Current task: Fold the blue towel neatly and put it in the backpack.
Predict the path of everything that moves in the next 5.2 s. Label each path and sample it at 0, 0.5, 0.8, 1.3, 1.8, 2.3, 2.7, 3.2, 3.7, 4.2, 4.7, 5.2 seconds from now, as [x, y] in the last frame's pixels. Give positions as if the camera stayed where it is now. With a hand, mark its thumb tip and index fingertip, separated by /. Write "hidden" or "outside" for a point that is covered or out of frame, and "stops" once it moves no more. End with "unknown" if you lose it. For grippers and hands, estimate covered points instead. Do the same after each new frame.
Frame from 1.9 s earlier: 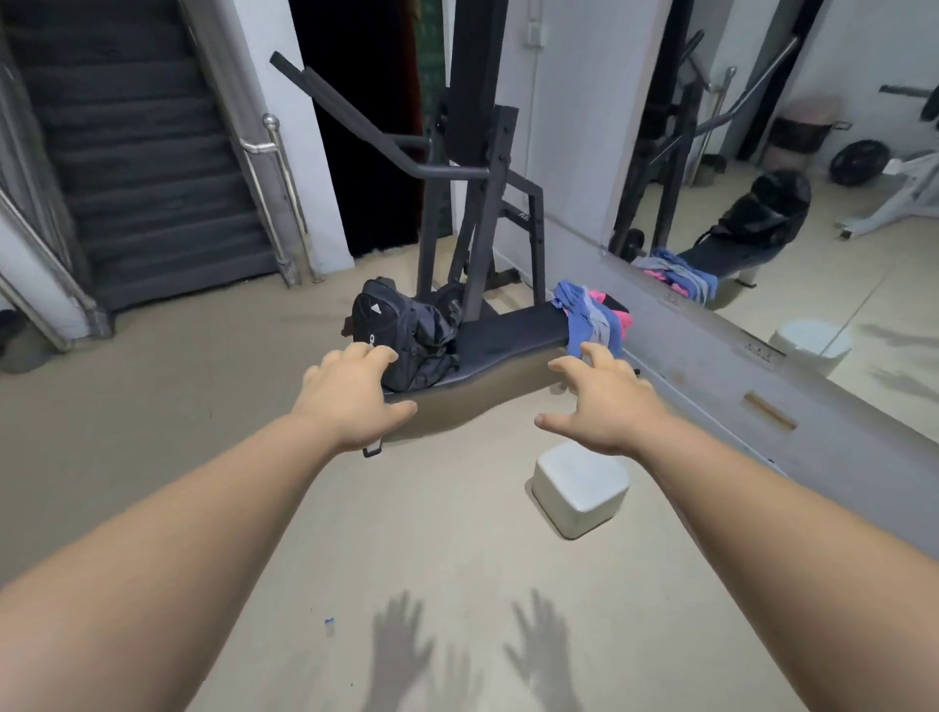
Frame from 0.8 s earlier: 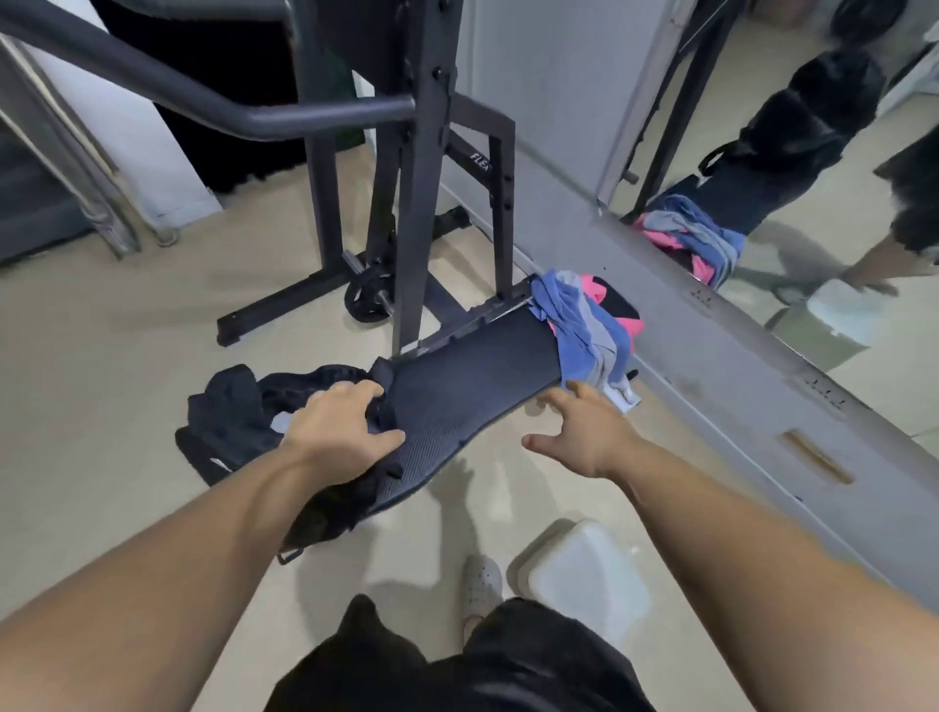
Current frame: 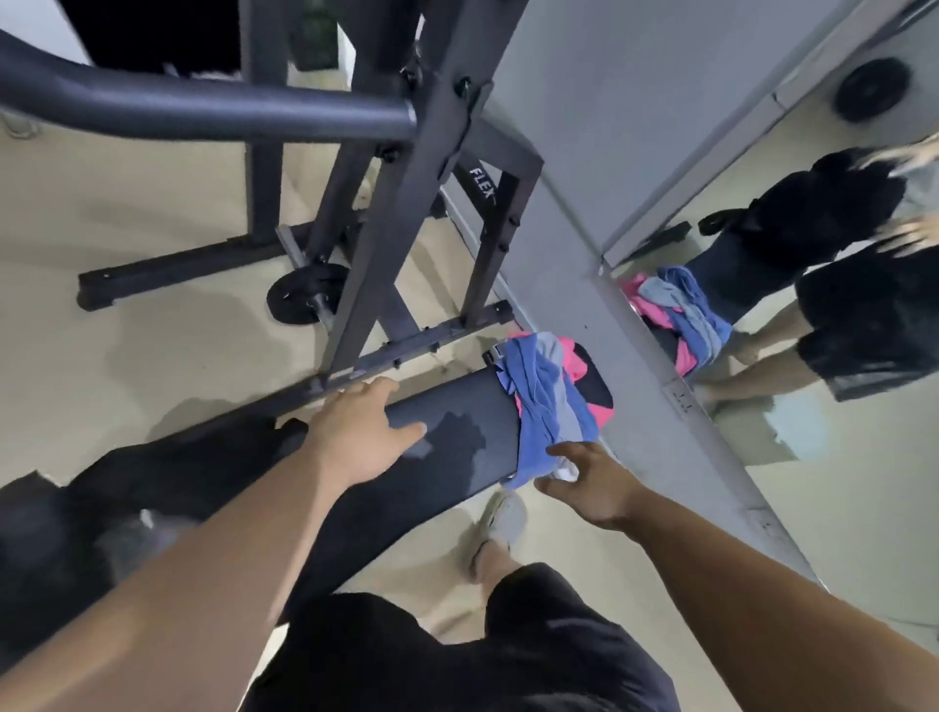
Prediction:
blue towel: [531, 408] [531, 408] [520, 393] [518, 387] [487, 402] [455, 475] [449, 492] [448, 503] [458, 510] [432, 460] [427, 446] [424, 454]
left hand: [422, 420]/[396, 380] [502, 413]/[483, 389] [496, 400]/[484, 380] [492, 400]/[491, 380] [474, 430]/[480, 403] [432, 487]/[432, 499] [441, 519]/[425, 532] [414, 524]/[412, 550] [409, 514]/[402, 539] [392, 434]/[384, 454] [388, 388]/[371, 388] [380, 482]/[363, 479]
right hand: [536, 482]/[548, 449] [514, 422]/[519, 404] [524, 402]/[534, 378] [508, 402]/[514, 396] [490, 436]/[482, 436] [499, 466]/[495, 464] [497, 462]/[496, 469] [500, 506]/[504, 497] [508, 481]/[527, 469] [502, 386]/[496, 389] [496, 356]/[490, 352] [436, 481]/[430, 456]

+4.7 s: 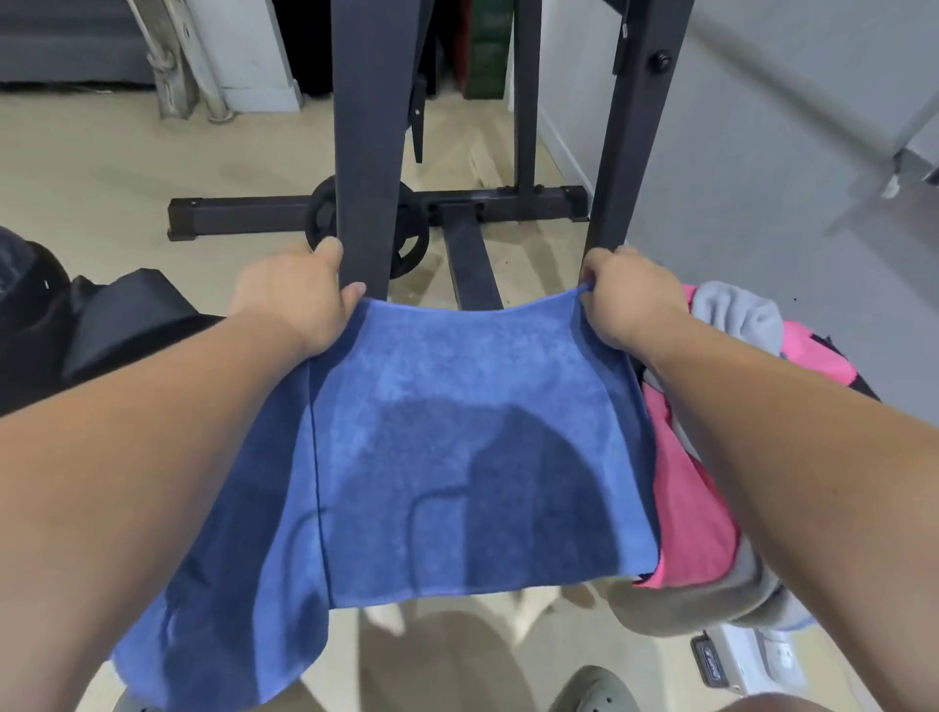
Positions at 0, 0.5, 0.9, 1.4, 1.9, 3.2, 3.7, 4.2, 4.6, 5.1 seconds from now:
blue towel: [433, 462] [388, 467] [376, 473] [375, 474] [406, 461] [269, 473] [418, 446] [417, 453] [435, 449] [432, 448]
left hand: [355, 278]/[327, 275] [218, 435]/[192, 417] [163, 532]/[122, 571] [187, 421]/[176, 432] [284, 537]/[293, 483] outside [341, 520]/[342, 512] [365, 508]/[314, 546] [467, 498]/[409, 543] [354, 515]/[309, 421]
right hand: [609, 291]/[596, 287] [360, 493]/[383, 434] [354, 525]/[374, 436] [190, 366]/[220, 383] [284, 418]/[309, 433] [146, 235]/[158, 260] [417, 331]/[459, 301] [429, 283]/[406, 317] [438, 315]/[454, 337] [376, 419]/[412, 353]

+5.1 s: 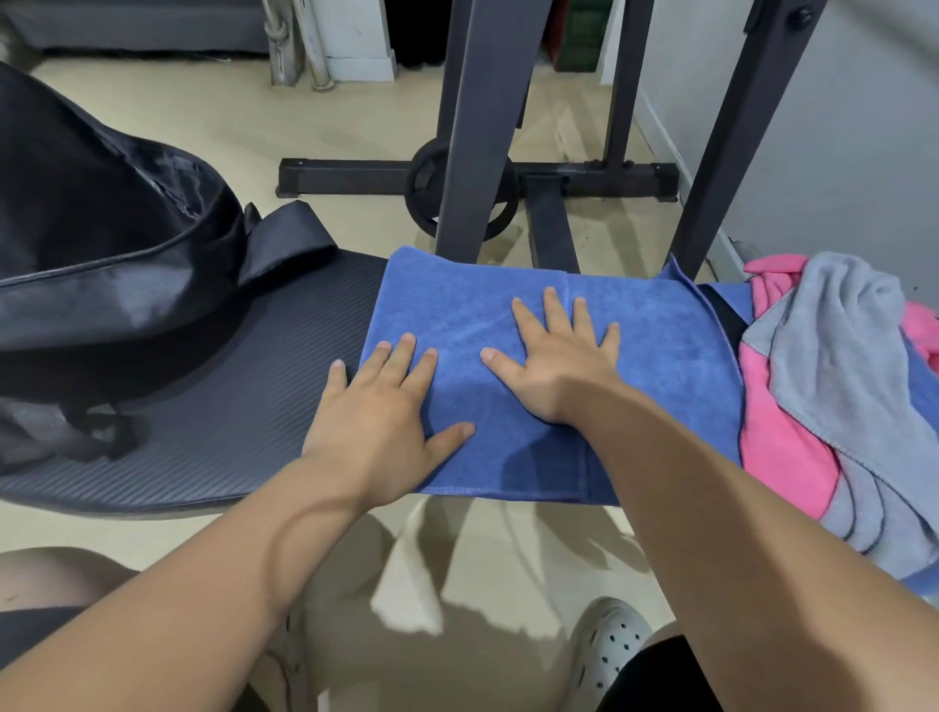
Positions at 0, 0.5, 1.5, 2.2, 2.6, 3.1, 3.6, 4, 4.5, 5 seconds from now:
blue towel: [536, 379] [468, 385] [455, 383] [510, 388] [563, 388] [544, 397] [516, 416] [508, 418] stops
left hand: [470, 420]/[430, 342] [377, 431]/[324, 389] [494, 471]/[478, 480] [635, 470]/[622, 478] [708, 444]/[680, 459] [680, 460]/[637, 444] [532, 412]/[484, 416] [468, 378]/[436, 327] [414, 320]/[395, 328] [409, 326]/[402, 294]
right hand: [487, 348]/[518, 297] [415, 358]/[440, 314] [482, 314]/[497, 300] [619, 337]/[618, 316] [703, 256]/[690, 238] [645, 331]/[659, 301] [609, 333]/[613, 335] [618, 317]/[619, 293] [613, 312]/[619, 288] [611, 338]/[602, 327]

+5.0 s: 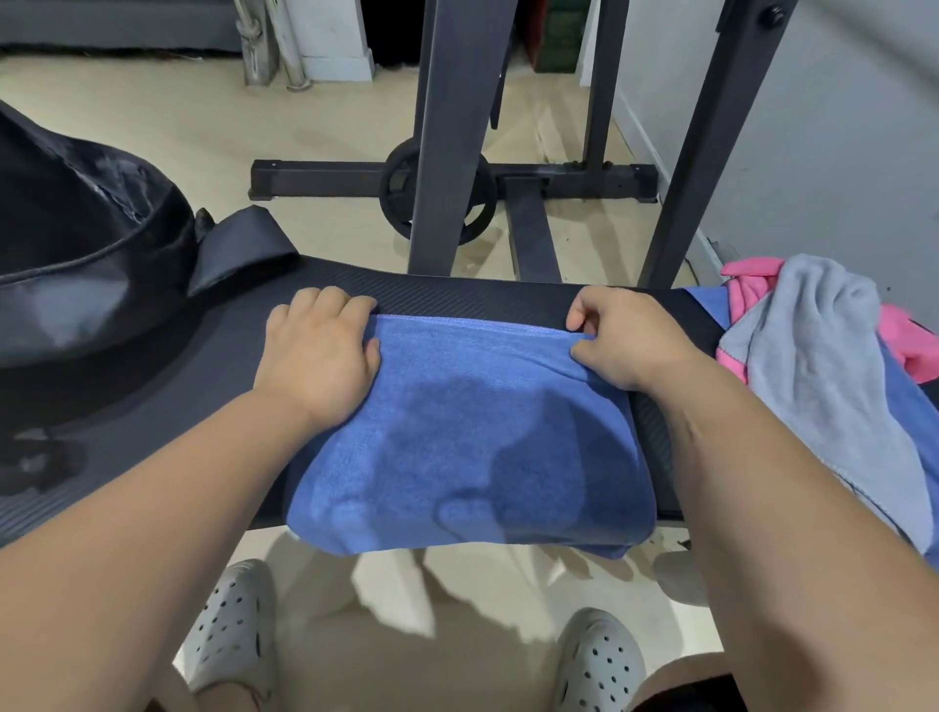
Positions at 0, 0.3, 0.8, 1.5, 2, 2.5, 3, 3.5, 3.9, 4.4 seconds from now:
blue towel: [472, 433] [476, 427] [474, 427] [486, 336] [484, 393] [484, 392] [485, 389] [485, 385] [486, 384] [471, 382]
left hand: [373, 337]/[366, 302] [361, 319]/[355, 309] [341, 309]/[347, 311] [327, 203]/[343, 192] [290, 375]/[298, 377] [286, 423]/[316, 431] [450, 375]/[421, 326] [467, 374]/[423, 319] [371, 368]/[324, 378] [346, 357]/[317, 348]
right hand: [585, 346]/[575, 335] [595, 308]/[591, 312] [605, 315]/[582, 318] [648, 248]/[629, 226] [649, 414]/[652, 409] [637, 464]/[619, 465] [503, 381]/[532, 326] [510, 380]/[547, 315] [446, 388]/[499, 313] [438, 378]/[481, 315]

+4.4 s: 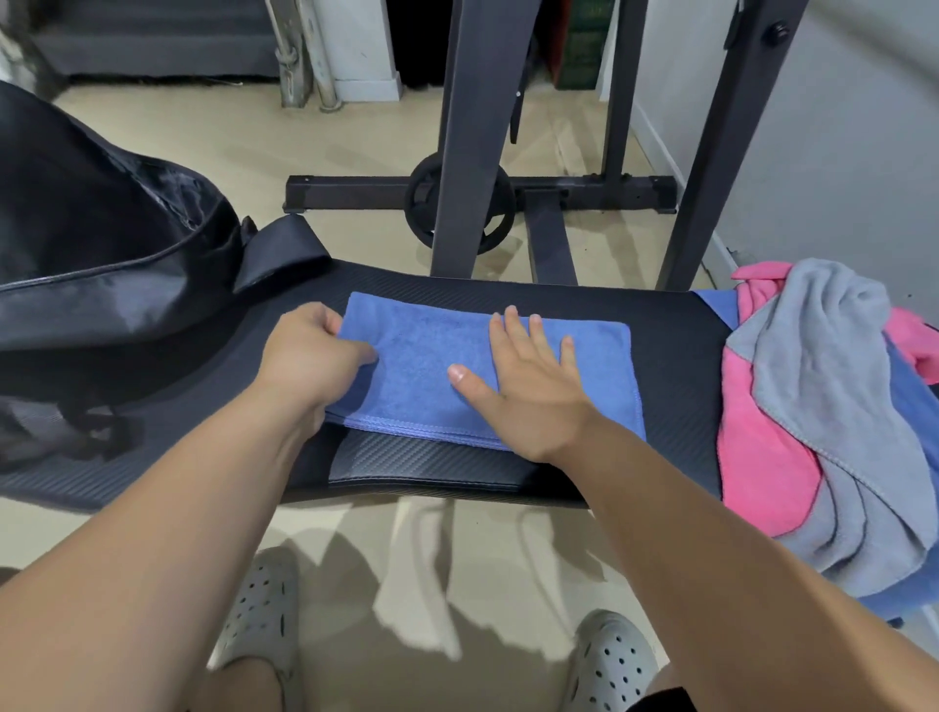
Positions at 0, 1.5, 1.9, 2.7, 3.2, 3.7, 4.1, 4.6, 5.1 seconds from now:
blue towel: [487, 374] [521, 379] [495, 379] [494, 380] [495, 364] [499, 374] [481, 374] [495, 382] [493, 424]
left hand: [374, 349]/[348, 339] [620, 458]/[600, 379] [472, 344]/[431, 396] [468, 377]/[435, 288] [440, 328]/[455, 309] [497, 419]/[455, 385] [507, 471]/[494, 357] [494, 389]/[467, 308] [448, 439]/[422, 404]
right hand: [457, 368]/[498, 313] [569, 335]/[566, 297] [546, 392]/[598, 419] [538, 382]/[536, 280] [555, 358]/[533, 320] [535, 379]/[542, 380] [512, 358]/[501, 316] [505, 380]/[518, 326] [509, 446]/[547, 412]

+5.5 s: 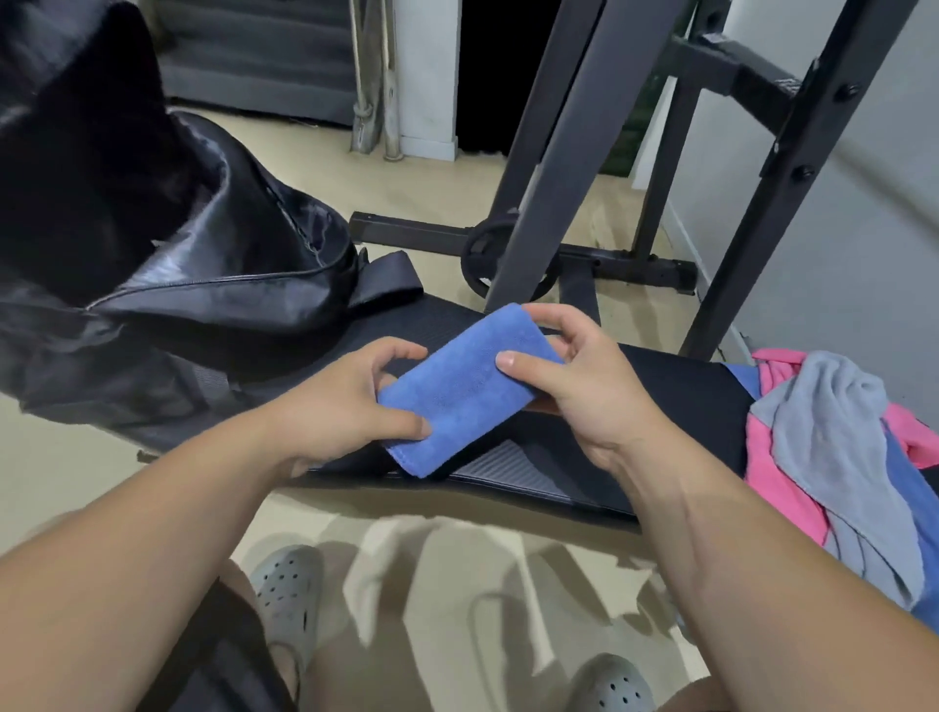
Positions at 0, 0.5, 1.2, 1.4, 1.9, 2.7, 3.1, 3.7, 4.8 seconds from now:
blue towel: [467, 389] [338, 333] [82, 191] [36, 199] [174, 303] [228, 279] [226, 290] [224, 286] hidden
black backpack: [161, 242] [161, 242] [141, 223] [148, 234] [160, 239] [163, 228] [165, 229] [162, 230] [131, 215]
left hand: [433, 433]/[439, 363] [358, 334]/[344, 309] [22, 174]/outside outside [113, 299]/[136, 320] [222, 299]/[213, 236] [220, 299]/[221, 274] [188, 294]/[184, 300] [296, 235]/[293, 172]
right hand: [500, 361]/[513, 317] [341, 277]/[365, 234] [255, 303]/[217, 250] [247, 322]/[240, 282] [275, 328]/[245, 293] [285, 340]/[254, 298] [280, 332]/[246, 288] [280, 336]/[251, 293] [344, 320]/[312, 238]

